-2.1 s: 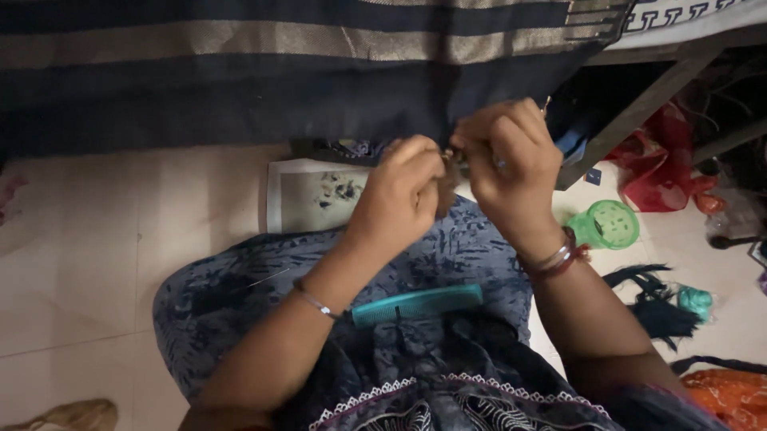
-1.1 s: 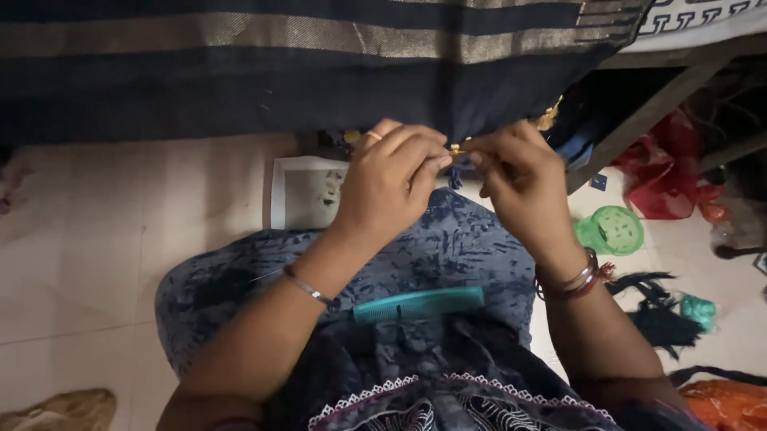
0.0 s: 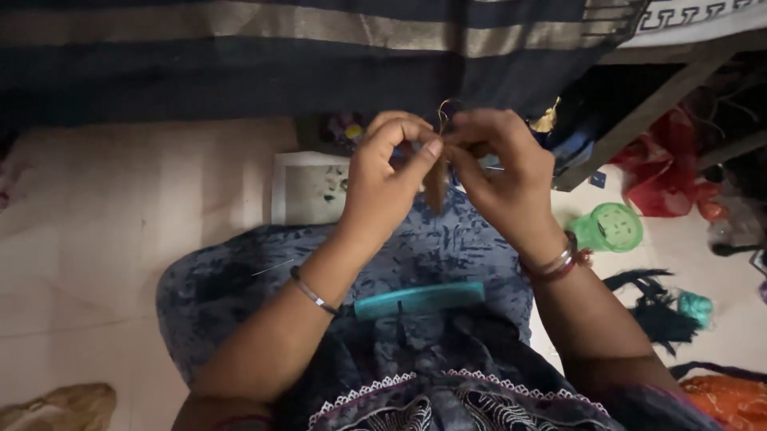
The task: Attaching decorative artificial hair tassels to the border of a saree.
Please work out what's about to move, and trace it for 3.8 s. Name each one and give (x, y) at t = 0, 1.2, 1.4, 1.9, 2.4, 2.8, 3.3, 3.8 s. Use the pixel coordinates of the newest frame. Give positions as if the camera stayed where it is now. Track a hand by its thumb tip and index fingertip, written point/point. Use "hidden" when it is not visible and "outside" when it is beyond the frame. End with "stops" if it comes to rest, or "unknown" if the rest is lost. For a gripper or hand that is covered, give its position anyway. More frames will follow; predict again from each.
navy saree with gold stripes: (330, 60) (332, 64) (328, 67) (322, 73) (323, 68) (301, 88) (293, 77) (306, 72)
black-handled scissors: hidden hidden hidden hidden (465, 325) (513, 360) (505, 211) (556, 197)
gold tassel: (437, 174) (452, 154) (443, 164) (439, 161) (422, 133) (415, 143) (418, 140) (429, 136)
left hand: (439, 149)/(433, 147) (443, 157)/(440, 151) (429, 148)/(422, 147) (435, 177)/(429, 176) (424, 151)/(420, 153) (425, 126)/(419, 130) (408, 127)/(404, 134) (433, 104)/(427, 94)
right hand: (452, 150)/(462, 122) (462, 158)/(469, 148) (468, 151)/(476, 152) (443, 198)/(444, 194) (510, 363)/(483, 332) (541, 390)/(526, 378) (528, 274)/(535, 272) (569, 251)/(570, 233)

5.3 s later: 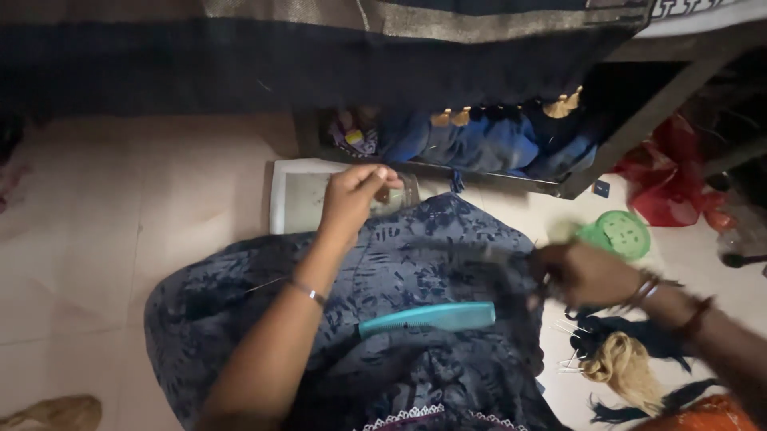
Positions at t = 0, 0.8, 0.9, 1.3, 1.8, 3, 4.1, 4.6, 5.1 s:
navy saree with gold stripes: (330, 54) (330, 54) (330, 54) (330, 54) (330, 54) (342, 94) (322, 82) (313, 90) (316, 89)
black-handled scissors: (503, 259) (449, 301) stops
gold thread offcut: hidden hidden hidden (467, 222) (450, 231) stops
navy thread tassel: (218, 298) hidden hidden hidden hidden hidden (425, 198) (435, 190) (434, 182)
long metal needle: (264, 285) (264, 285) (264, 285) (303, 247) (438, 221) hidden hidden (474, 140) (456, 144)
left hand: (387, 170)/(396, 173) (295, 203)/(286, 193) (292, 250)/(282, 241) (330, 254)/(325, 248) (430, 248)/(425, 239) (444, 187)/(446, 187) (428, 152)/(425, 187) (435, 150)/(408, 199) (432, 149)/(408, 195)
right hand: (533, 300)/(527, 272) (461, 191)/(469, 191) (476, 188)/(482, 189) (498, 252)/(499, 246) (437, 246)/(433, 234) (469, 192)/(458, 188) (459, 147)/(469, 146) (492, 123)/(508, 127) (489, 122)/(499, 124)

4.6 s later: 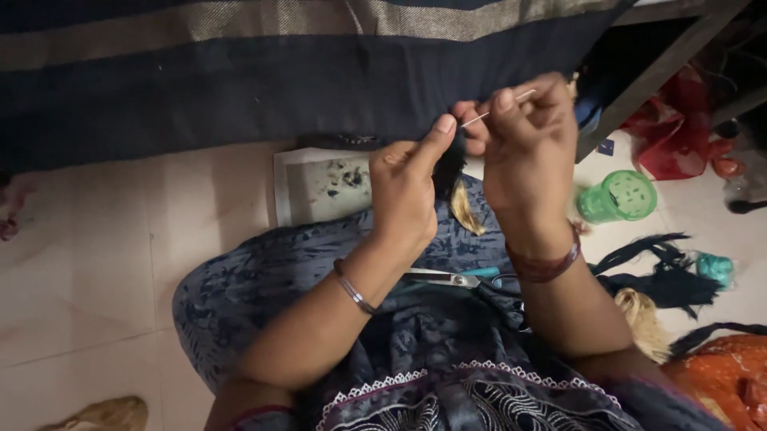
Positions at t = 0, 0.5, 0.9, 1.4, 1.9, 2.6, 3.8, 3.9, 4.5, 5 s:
navy saree with gold stripes: (318, 72) (320, 72) (316, 68) (325, 63) (325, 55) (313, 57) (334, 62) (333, 62) (376, 52) (362, 58)
turquoise comb: (443, 274) (443, 274) (443, 274) (443, 274) (443, 274) (443, 274) (427, 294) (426, 299) (436, 299) (456, 167)
navy thread tassel: (448, 168) (446, 159) (442, 165) (439, 140) (478, 129) (426, 149) hidden hidden (426, 124) (431, 127)
long metal needle: (494, 110) (474, 117) (486, 115) hidden hidden hidden hidden hidden hidden hidden
left hand: (445, 126)/(420, 178) (442, 125)/(420, 174) (446, 126)/(449, 160) (435, 114)/(447, 132) (436, 157)/(438, 155) (425, 152)/(439, 148) (442, 109)/(433, 113) (439, 106)/(430, 119) (432, 98)/(422, 102) (443, 99)/(444, 111)
right hand: (505, 93)/(521, 96) (500, 93)/(511, 93) (494, 107)/(507, 111) (520, 60)/(542, 57) (566, 71)/(579, 71) (465, 213)/(458, 182) (462, 301)/(440, 280) (461, 298)/(436, 273) (470, 298)/(468, 287) (510, 177)/(499, 156)

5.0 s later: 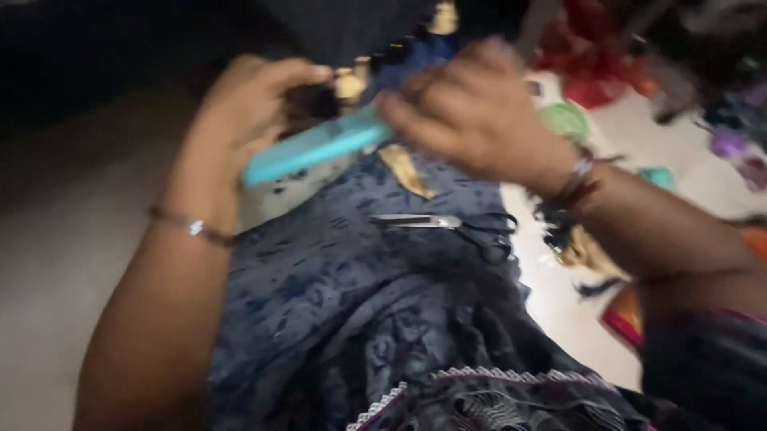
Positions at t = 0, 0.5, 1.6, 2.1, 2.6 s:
navy saree with gold stripes: (228, 38) (148, 55) (161, 53) (165, 46) (160, 37)
turquoise comb: (330, 141) (350, 136) (369, 136) (352, 252) (357, 286)
navy thread tassel: (314, 102) (322, 113) (322, 111) (322, 111) (338, 123)
left hand: (317, 66)/(324, 80) (322, 82)/(330, 96) (318, 84)/(319, 102) (318, 83)/(323, 109) (343, 137)/(360, 142)
right hand: (404, 138)/(383, 118) (421, 110)/(395, 97) (411, 100)/(384, 83) (402, 228)/(372, 216) (340, 80)/(338, 123)

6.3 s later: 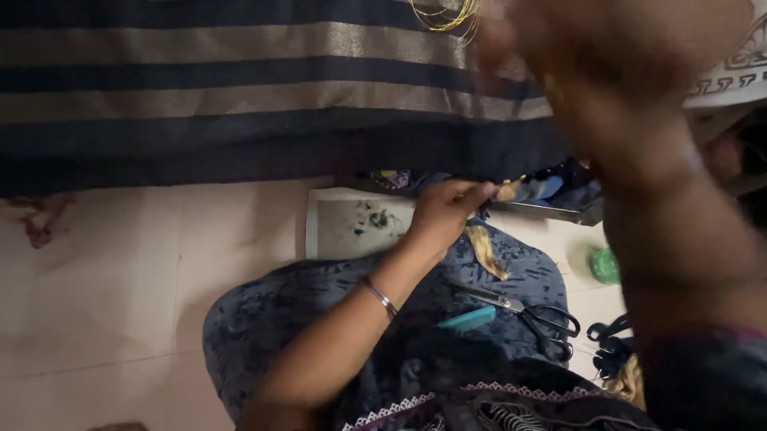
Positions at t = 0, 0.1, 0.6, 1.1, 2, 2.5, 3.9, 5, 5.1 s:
navy saree with gold stripes: (336, 90) (350, 89) (351, 97) (351, 117) (354, 126) (347, 112) (364, 112) stops
navy thread tassel: (482, 206) (481, 208) (471, 206) (469, 207) (459, 200) (461, 216) (451, 185) (458, 186) (457, 188)
thin gold binding thread: (470, 78) (524, 140) (467, 158) (519, 206) (466, 206) (477, 196) (463, 186) stops
left hand: (493, 188)/(492, 194) (492, 192)/(489, 197) (461, 192)/(470, 198) (459, 190)/(467, 196) (466, 186)/(463, 197) (466, 201)/(463, 204) (450, 181)/(451, 176) (458, 179)/(454, 173) (458, 182)/(453, 176)
right hand: (520, 43)/(496, 56) (545, 142)/(519, 143) (528, 242)/(528, 241) (620, 206)/(617, 206) (495, 245)/(499, 206) (500, 194)/(494, 184) (482, 196)/(473, 182) (473, 175)/(477, 176) (474, 177)/(472, 178)

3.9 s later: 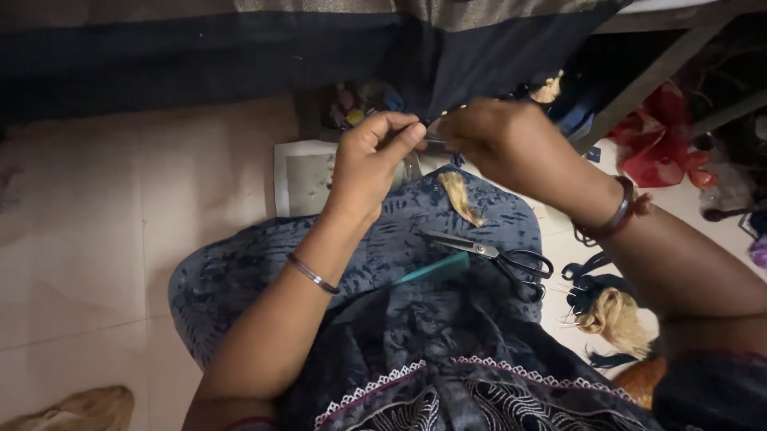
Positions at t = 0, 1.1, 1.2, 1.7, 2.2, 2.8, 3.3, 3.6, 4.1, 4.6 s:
left hand: (420, 130)/(422, 124) (429, 127)/(425, 120) (429, 130)/(424, 123) (400, 106)/(403, 121) (410, 125)/(403, 120) (429, 139)/(426, 132) (420, 133)/(415, 133) (425, 136)/(422, 132) (432, 138)/(430, 141) (438, 156)/(431, 148)
right hand: (454, 144)/(444, 128) (444, 121)/(449, 122) (446, 124)/(444, 125) (442, 121)/(440, 122) (436, 125)/(436, 126) (454, 145)/(447, 140) (439, 136)/(421, 115) (441, 130)/(435, 117) (457, 138)/(458, 121) (459, 115)/(466, 113)

